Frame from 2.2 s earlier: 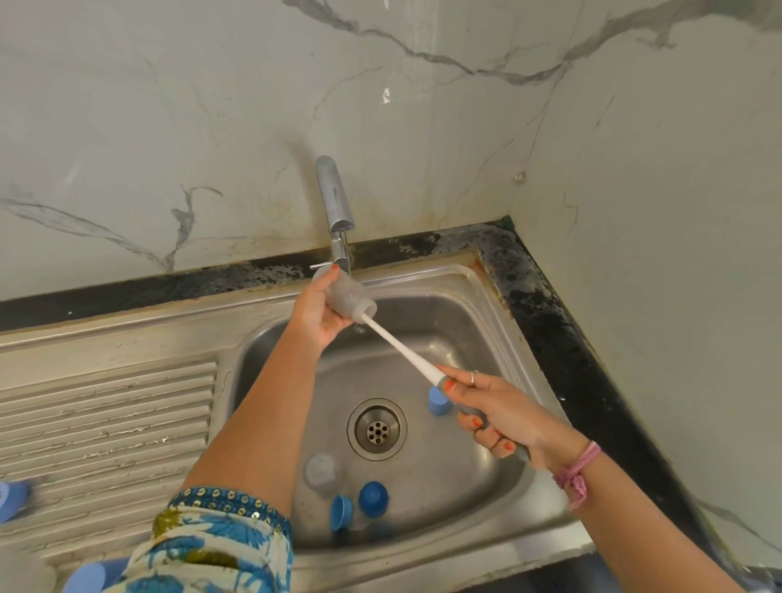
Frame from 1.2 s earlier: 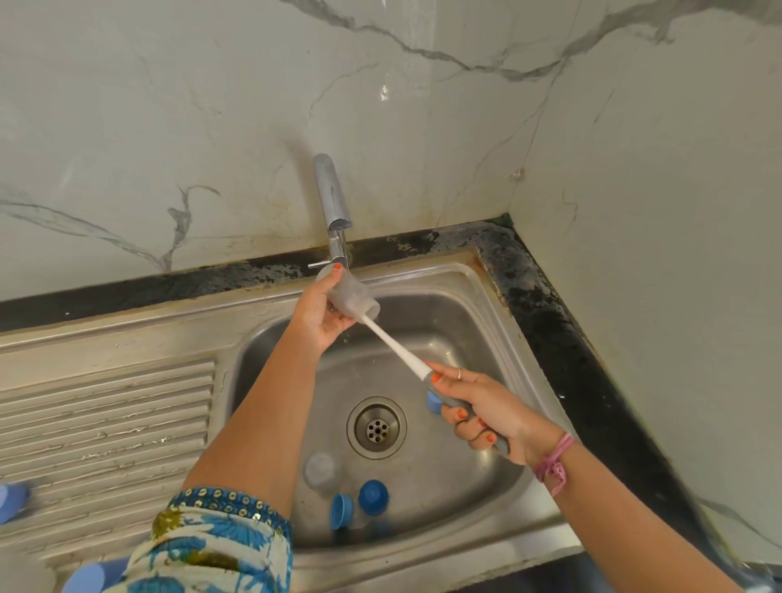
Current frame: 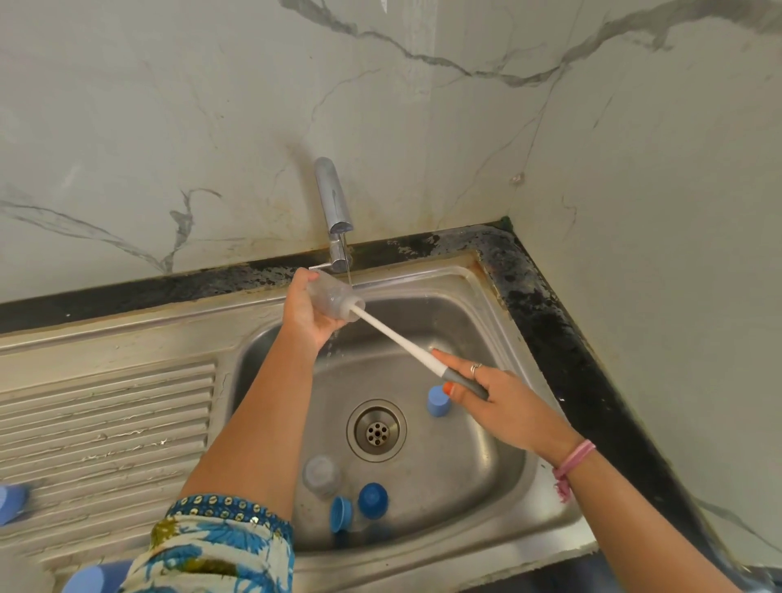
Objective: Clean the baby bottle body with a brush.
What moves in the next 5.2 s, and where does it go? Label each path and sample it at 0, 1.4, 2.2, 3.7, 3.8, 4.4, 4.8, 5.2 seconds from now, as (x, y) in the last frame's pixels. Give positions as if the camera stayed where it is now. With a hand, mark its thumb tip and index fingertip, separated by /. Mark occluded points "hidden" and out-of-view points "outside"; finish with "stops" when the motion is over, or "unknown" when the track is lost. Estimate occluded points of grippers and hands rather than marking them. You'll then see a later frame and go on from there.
small translucent baby bottle: (334, 297) (320, 276) (316, 272) (323, 289) (328, 290) (324, 283) (329, 283) (338, 279)
white and grey bottle brush: (415, 352) (422, 350) (416, 367) (451, 362) (424, 362) (396, 351) (395, 351) (402, 349)
left hand: (326, 277)/(327, 280) (344, 258)/(325, 269) (346, 259)/(339, 263) (347, 279)/(328, 280) (353, 281)/(335, 280) (353, 284)/(329, 278) (358, 290)/(332, 279) (366, 288)/(342, 272)
right hand: (444, 382)/(430, 346) (472, 429)/(451, 365) (447, 378)/(423, 397) (454, 404)/(451, 359) (426, 402)/(429, 346) (402, 380)/(401, 334) (402, 376)/(401, 326) (410, 372)/(407, 320)

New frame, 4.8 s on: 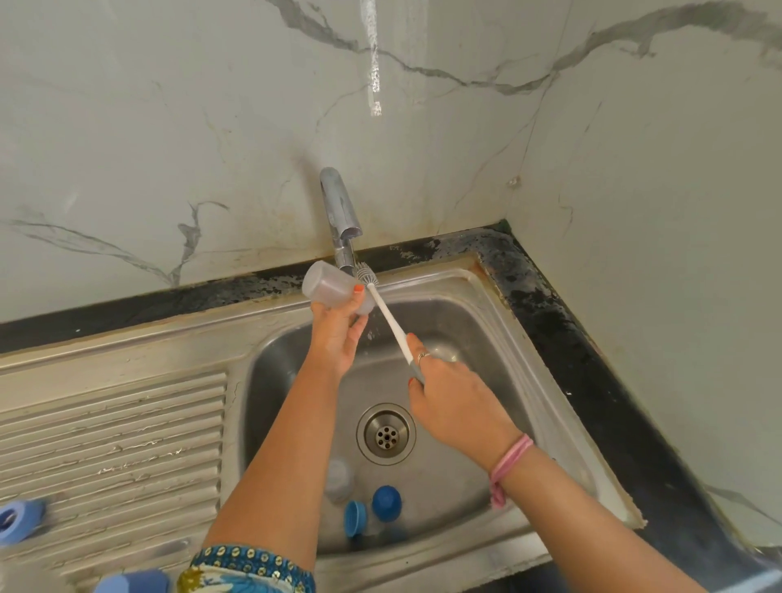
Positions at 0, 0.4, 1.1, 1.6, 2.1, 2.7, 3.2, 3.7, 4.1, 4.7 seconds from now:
left hand: (366, 294)/(339, 284) (374, 292)/(349, 277) (368, 293)/(346, 281) (361, 285)/(336, 287) (355, 270)/(331, 300) (339, 275)/(321, 288) (340, 268)/(324, 287) (355, 269)/(329, 290) (351, 261)/(329, 293) (346, 266)/(334, 277)
right hand: (415, 374)/(411, 327) (423, 370)/(417, 320) (426, 380)/(417, 325) (422, 380)/(411, 322) (426, 405)/(407, 336) (414, 390)/(401, 326) (426, 404)/(409, 336) (421, 372)/(410, 313) (425, 386)/(411, 322) (424, 381)/(414, 314)

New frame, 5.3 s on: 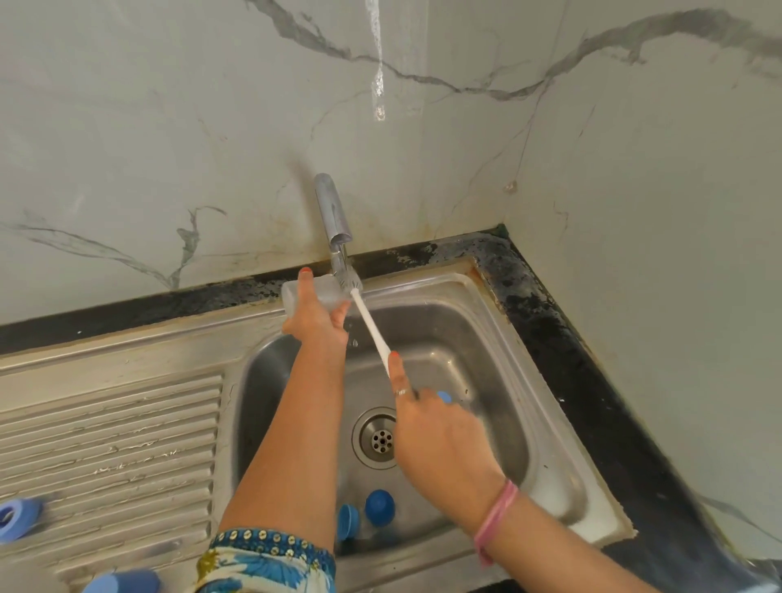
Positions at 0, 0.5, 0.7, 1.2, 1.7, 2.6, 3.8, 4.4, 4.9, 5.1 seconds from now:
small translucent baby bottle: (318, 293) (320, 295) (329, 298) (312, 297) (332, 284) (343, 301) (321, 310) (349, 311) (338, 301) (347, 299)
white and grey bottle brush: (390, 363) (384, 345) (392, 344) (414, 378) (408, 362) (414, 349) (483, 339) (480, 366) (480, 371) (479, 372)
left hand: (313, 267)/(306, 301) (328, 272)/(320, 295) (334, 279)/(327, 297) (301, 283)/(317, 292) (346, 261)/(350, 272) (346, 280)/(332, 301) (314, 292)/(318, 312) (332, 298)/(354, 311) (354, 291)/(333, 287) (372, 304)/(335, 284)
right hand: (414, 409)/(399, 341) (404, 381)/(390, 320) (407, 369)/(393, 313) (437, 401)/(412, 345) (420, 377)/(407, 380) (439, 381)/(419, 337) (502, 357)/(478, 321) (493, 384)/(477, 348) (495, 392)/(481, 355) (496, 394)/(480, 356)

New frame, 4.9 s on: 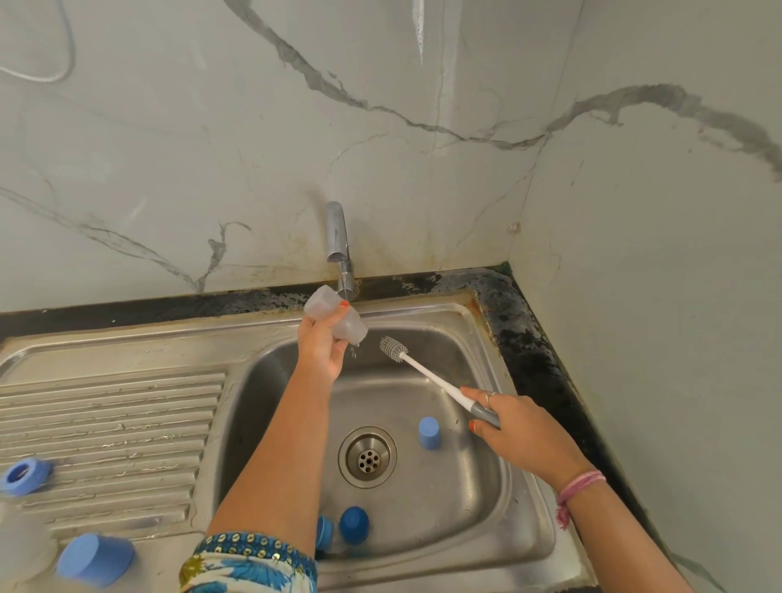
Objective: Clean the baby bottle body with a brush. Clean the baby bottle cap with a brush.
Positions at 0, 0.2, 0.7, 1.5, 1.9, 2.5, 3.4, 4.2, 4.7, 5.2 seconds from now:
small translucent baby bottle: (335, 315) (341, 313) (344, 316) (251, 381) (62, 416) (58, 458) stops
white and grey bottle brush: (457, 395) (456, 396) (457, 402) (343, 412) (230, 424) (211, 432) (274, 436) (447, 436) (464, 418) (451, 413)
left hand: (350, 308)/(333, 303) (365, 321)/(335, 300) (369, 321)/(335, 300) (267, 392)/(232, 346) (69, 432)/(42, 381) (70, 483)/(53, 437) (107, 384)/(75, 372) (377, 500)/(374, 484) (424, 459)/(432, 428) (428, 434)/(435, 423)
right hand: (469, 417)/(461, 380) (469, 419)/(459, 381) (471, 421)/(459, 386) (354, 432)/(346, 407) (231, 447)/(235, 416) (213, 457)/(219, 428) (276, 459)/(282, 432) (458, 456)/(450, 434) (472, 435)/(467, 411) (461, 427)/(453, 404)

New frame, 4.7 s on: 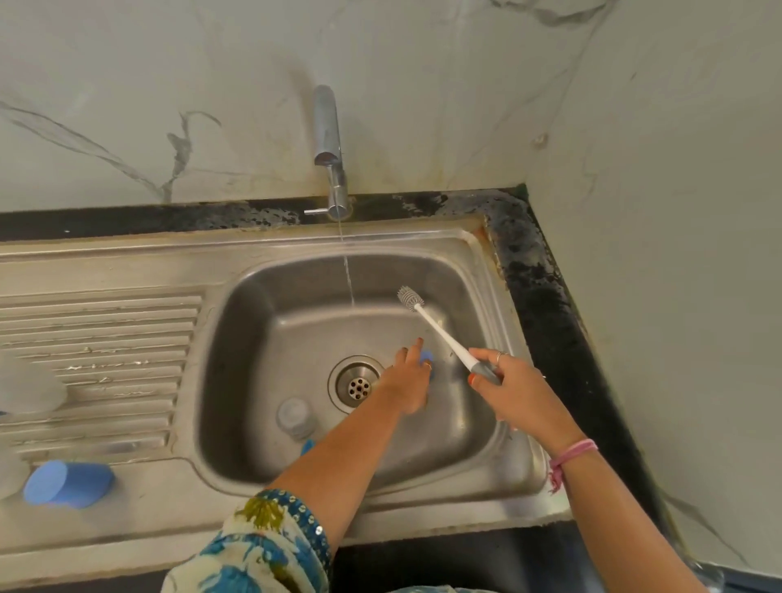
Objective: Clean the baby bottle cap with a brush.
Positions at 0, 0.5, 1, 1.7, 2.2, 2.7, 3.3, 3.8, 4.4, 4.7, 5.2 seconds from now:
white and grey bottle brush: (463, 355) (450, 348) (424, 343) (363, 324) (405, 306) (390, 332) (392, 332) (398, 320) (394, 326) (390, 317) (429, 321)
light blue bottle cap: (426, 361) (422, 364) (335, 274) (323, 244) (334, 239) (338, 238) (334, 245) (333, 248) (336, 238) (344, 218) (338, 227)
left hand: (416, 391)/(426, 360) (421, 365)/(428, 355) (333, 262)/(337, 273) (328, 218)/(332, 233) (335, 227)/(335, 234) (345, 204)/(349, 225) (340, 212)/(338, 225) (326, 217)/(339, 233) (323, 226)/(341, 225) (334, 196)/(347, 213) (340, 216)/(336, 224)
right hand: (471, 372)/(467, 347) (459, 364)/(452, 338) (431, 363)/(426, 336) (384, 331)/(376, 359) (423, 329)/(416, 295) (401, 348)/(390, 328) (406, 346)/(396, 327) (415, 341)/(407, 303) (405, 337)/(395, 326) (396, 332)/(387, 316) (434, 335)/(436, 305)

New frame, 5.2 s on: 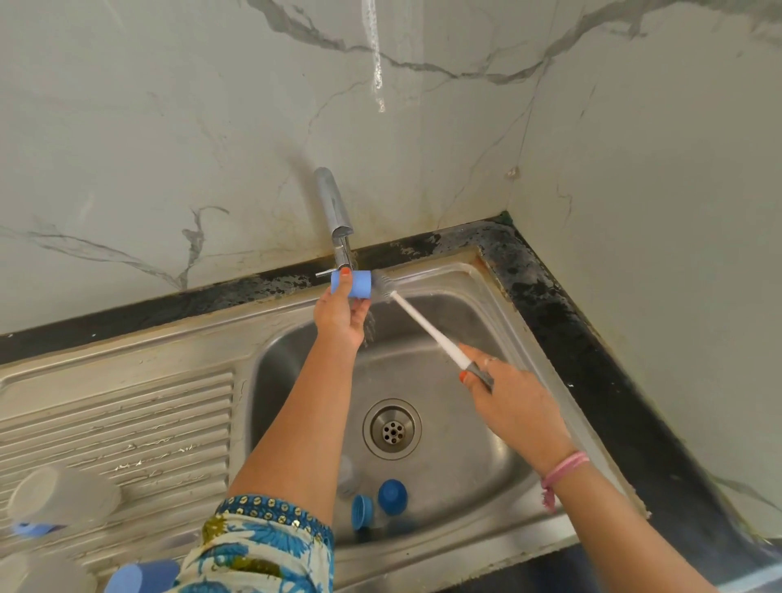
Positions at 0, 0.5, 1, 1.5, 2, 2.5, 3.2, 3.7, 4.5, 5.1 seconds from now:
white and grey bottle brush: (457, 355) (428, 351) (415, 352) (421, 364) (414, 372) (405, 364) (408, 349) (416, 360) (412, 347) (410, 371)
light blue bottle cap: (352, 284) (362, 293) (353, 297) (344, 287) (343, 297) (343, 292) (337, 284) (342, 288) (342, 293) (325, 284)
left hand: (353, 274)/(350, 282) (359, 283)/(358, 275) (348, 281)/(354, 284) (337, 269)/(346, 274) (335, 278)/(349, 279) (337, 266)/(352, 275) (325, 265)/(340, 276) (333, 260)/(351, 272) (338, 262)/(352, 277) (311, 273)/(337, 273)
right hand: (465, 367)/(459, 339) (431, 364)/(426, 337) (422, 367)/(414, 335) (427, 382)/(417, 357) (419, 387)/(408, 355) (410, 381)/(404, 355) (418, 361)/(409, 340) (425, 380)/(414, 353) (421, 359)/(410, 342) (415, 388)/(404, 365)

